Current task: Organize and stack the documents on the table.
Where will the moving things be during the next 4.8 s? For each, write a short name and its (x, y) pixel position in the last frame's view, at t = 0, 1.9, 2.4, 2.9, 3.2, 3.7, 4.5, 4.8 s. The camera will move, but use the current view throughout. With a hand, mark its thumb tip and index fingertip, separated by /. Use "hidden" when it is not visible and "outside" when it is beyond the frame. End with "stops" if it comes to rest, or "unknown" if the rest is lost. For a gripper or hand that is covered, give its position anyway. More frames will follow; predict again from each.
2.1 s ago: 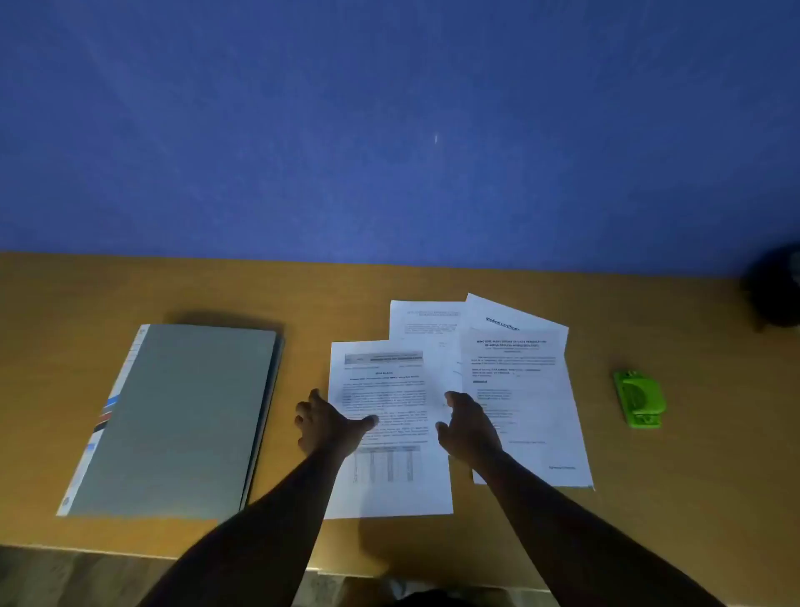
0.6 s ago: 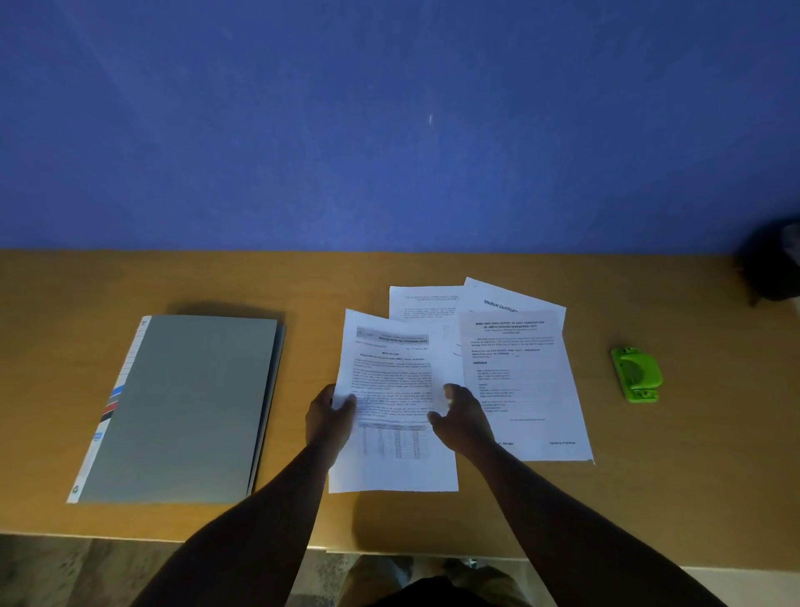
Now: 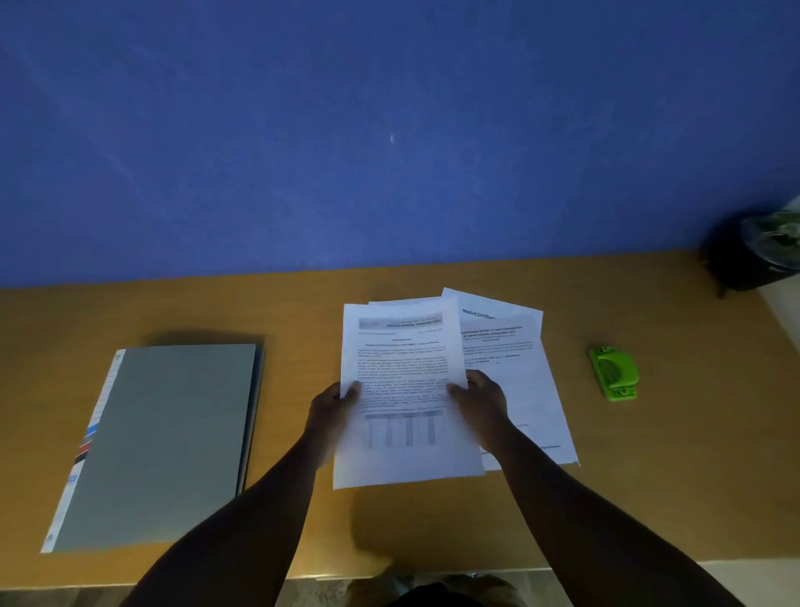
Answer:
printed sheet with grey header and table: (404, 390) (544, 352) (546, 353) (543, 334) (521, 339) (472, 359) (478, 381) (486, 379)
printed sheet with bold headings: (515, 386) hidden hidden (481, 373) (457, 360) hidden hidden hidden
right hand: (452, 385)/(451, 379) (588, 379)/(588, 369) (590, 378)/(590, 369) (578, 362)/(580, 354) (555, 359)/(556, 354) (511, 361)/(509, 349) (509, 378)/(509, 365) (529, 391)/(529, 380)

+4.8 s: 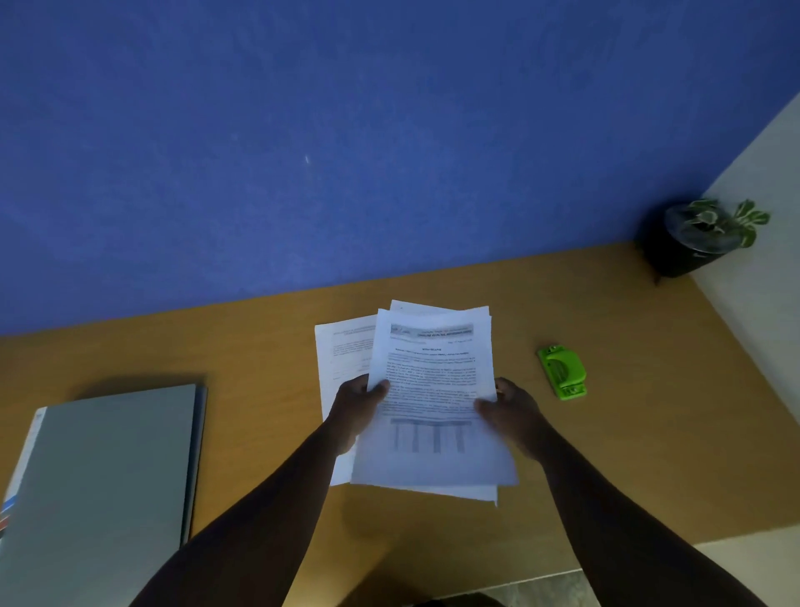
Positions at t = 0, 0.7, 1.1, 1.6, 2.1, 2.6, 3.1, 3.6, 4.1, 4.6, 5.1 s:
printed sheet with grey header and table: (432, 395) (486, 392) (494, 394) (497, 383) (472, 371) (447, 366) (427, 377) (444, 372) (455, 376) (455, 388) (451, 394)
medical certificate sheet: (425, 309) (425, 309) (421, 366) (424, 364) (401, 344) (381, 341) hidden hidden hidden hidden hidden
printed form sheet with sparse text: (348, 369) (348, 369) (348, 369) (348, 369) (348, 369) (348, 369) (348, 369) (348, 369) (348, 369) (361, 375) (333, 363)
left hand: (388, 378)/(393, 378) (411, 388)/(371, 367) (423, 393)/(372, 372) (413, 377)/(401, 369) (384, 366)/(386, 357) (379, 371)/(387, 368) (386, 377)/(389, 368) (344, 384)/(346, 378) (372, 392)/(314, 397) (376, 395)/(328, 391) (308, 381)/(308, 384)
right hand: (476, 403)/(476, 391) (531, 410)/(524, 392) (538, 412)/(532, 398) (535, 404)/(534, 391) (511, 390)/(508, 375) (483, 383)/(482, 367) (469, 387)/(469, 370) (487, 380)/(491, 367) (496, 388)/(500, 376) (497, 395)/(501, 383) (494, 399)/(498, 385)

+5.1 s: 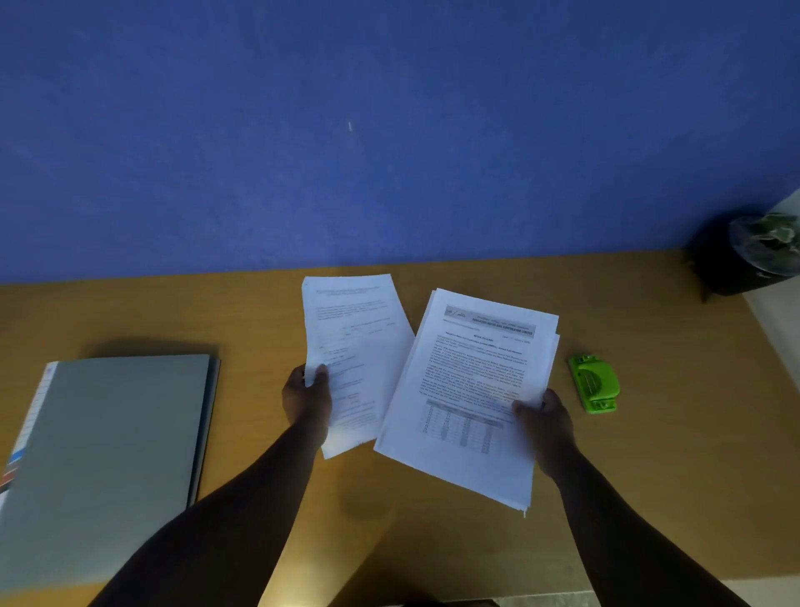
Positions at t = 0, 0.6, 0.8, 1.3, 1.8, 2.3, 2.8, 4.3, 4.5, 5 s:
printed sheet with grey header and table: (471, 394) (473, 401) (458, 395) (471, 367) hidden hidden hidden hidden hidden hidden
printed form sheet with sparse text: (359, 358) (283, 347) (300, 352) (372, 383) (397, 386) (403, 391) (416, 319) (392, 344) stops
left hand: (323, 366)/(322, 368) (257, 369)/(257, 371) (273, 367)/(274, 371) (337, 365)/(337, 365) (360, 358)/(361, 352) (367, 361)/(362, 350) (359, 326)/(360, 307) (357, 282)/(350, 283) (362, 331)/(355, 316) (361, 350)/(357, 336)
right hand: (518, 405)/(522, 391) (515, 412)/(520, 398) (500, 404)/(505, 387) (468, 377)/(473, 361) (462, 377)/(457, 360) (453, 366)/(453, 354) (462, 340)/(469, 313) (442, 342)/(450, 331) (446, 347)/(451, 337) (447, 356)/(450, 347)

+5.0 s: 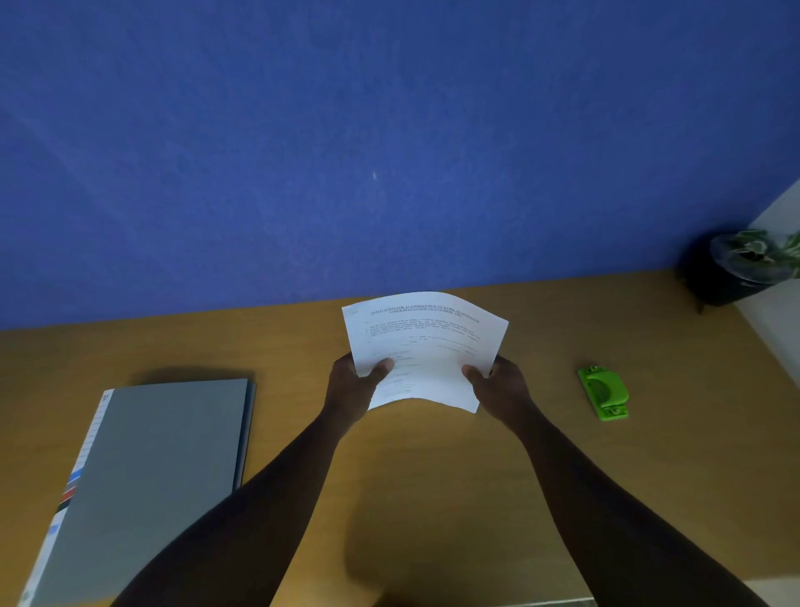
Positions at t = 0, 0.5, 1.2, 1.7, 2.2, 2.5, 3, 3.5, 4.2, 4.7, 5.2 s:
printed form sheet with sparse text: (425, 348) (425, 354) (427, 356) (474, 337) (470, 338) (456, 349) (419, 379) (422, 389) (439, 371) (435, 378) (447, 357)
left hand: (391, 362)/(386, 350) (392, 363)/(387, 348) (378, 338)/(376, 346) (380, 350)/(375, 342) (397, 352)/(394, 343) (397, 356)/(392, 346) (361, 365)/(359, 357) (362, 370)/(364, 362) (376, 373)/(375, 365) (367, 356)/(370, 350) (363, 339)/(354, 335)
right hand: (467, 364)/(469, 358) (473, 368)/(476, 358) (471, 363)/(471, 356) (504, 356)/(507, 338) (496, 369)/(506, 352) (483, 378)/(496, 359) (507, 389)/(508, 375) (497, 400)/(495, 390) (503, 405)/(512, 393) (506, 396)/(507, 393) (507, 392)/(506, 384)

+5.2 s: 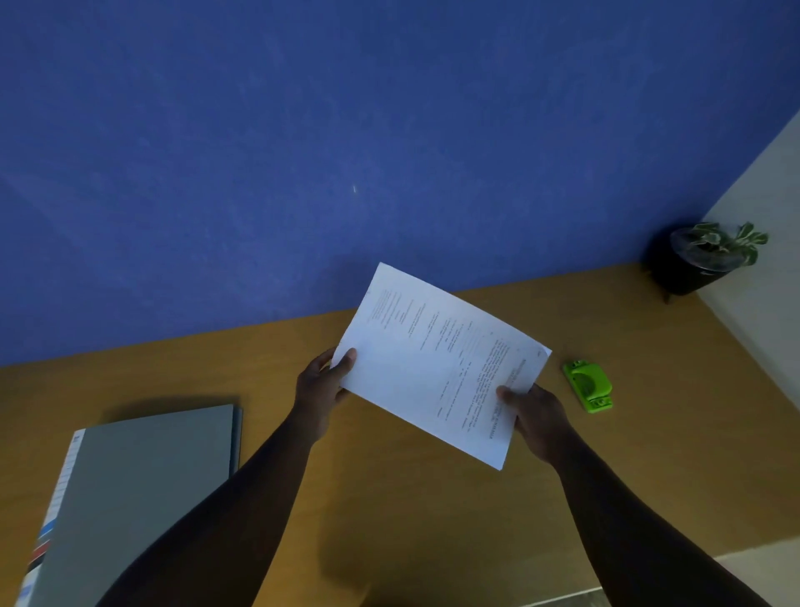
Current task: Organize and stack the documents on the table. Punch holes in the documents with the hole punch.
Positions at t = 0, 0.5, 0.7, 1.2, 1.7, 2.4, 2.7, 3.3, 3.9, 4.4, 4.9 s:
printed form sheet with sparse text: (439, 364) (437, 358) (437, 356) (457, 368) (493, 387) (528, 405) (530, 403) (534, 403) (538, 400) stops
left hand: (353, 354)/(343, 350) (372, 355)/(365, 342) (390, 358)/(388, 347) (428, 361)/(421, 351) (468, 372)/(461, 369) (506, 394)/(497, 386) (507, 392)/(498, 385) (511, 391)/(500, 384) (515, 389)/(506, 380) (524, 388)/(510, 382) (520, 395)/(509, 389)
right hand: (499, 394)/(498, 386) (489, 400)/(489, 390) (483, 406)/(485, 396) (503, 420)/(504, 408) (567, 403)/(565, 393) (601, 421)/(594, 412) (607, 423)/(594, 416) (613, 375)/(605, 379) (605, 373)/(602, 373) (605, 374)/(601, 372) (607, 355)/(601, 371)

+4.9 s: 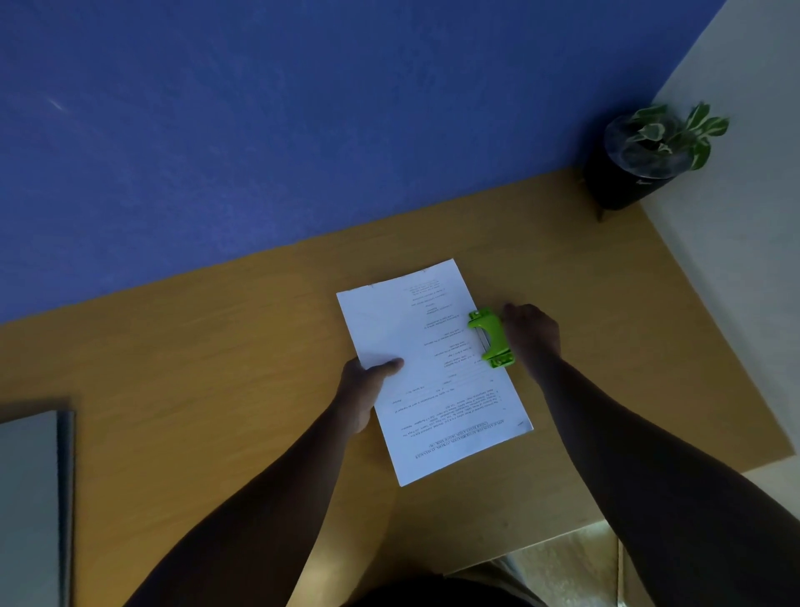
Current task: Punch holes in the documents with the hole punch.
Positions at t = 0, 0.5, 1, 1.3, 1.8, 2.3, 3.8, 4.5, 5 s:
printed form sheet with sparse text: (431, 367) (433, 365) (434, 365) (434, 365) (434, 363) (433, 364) (398, 371) (315, 373) (236, 395)
left hand: (402, 363)/(395, 353) (403, 363)/(396, 351) (404, 363)/(397, 351) (405, 364)/(398, 352) (407, 364)/(400, 351) (405, 363)/(399, 352) (370, 368)/(365, 357) (282, 368)/(280, 355) (218, 361)/(206, 325)
right hand: (511, 302)/(509, 318) (506, 293)/(505, 306) (502, 291)/(511, 302) (506, 291)/(520, 299) (509, 290)/(523, 297) (511, 291)/(524, 299) (502, 282)/(531, 297) (263, 305)/(256, 287) (179, 364)/(137, 347)

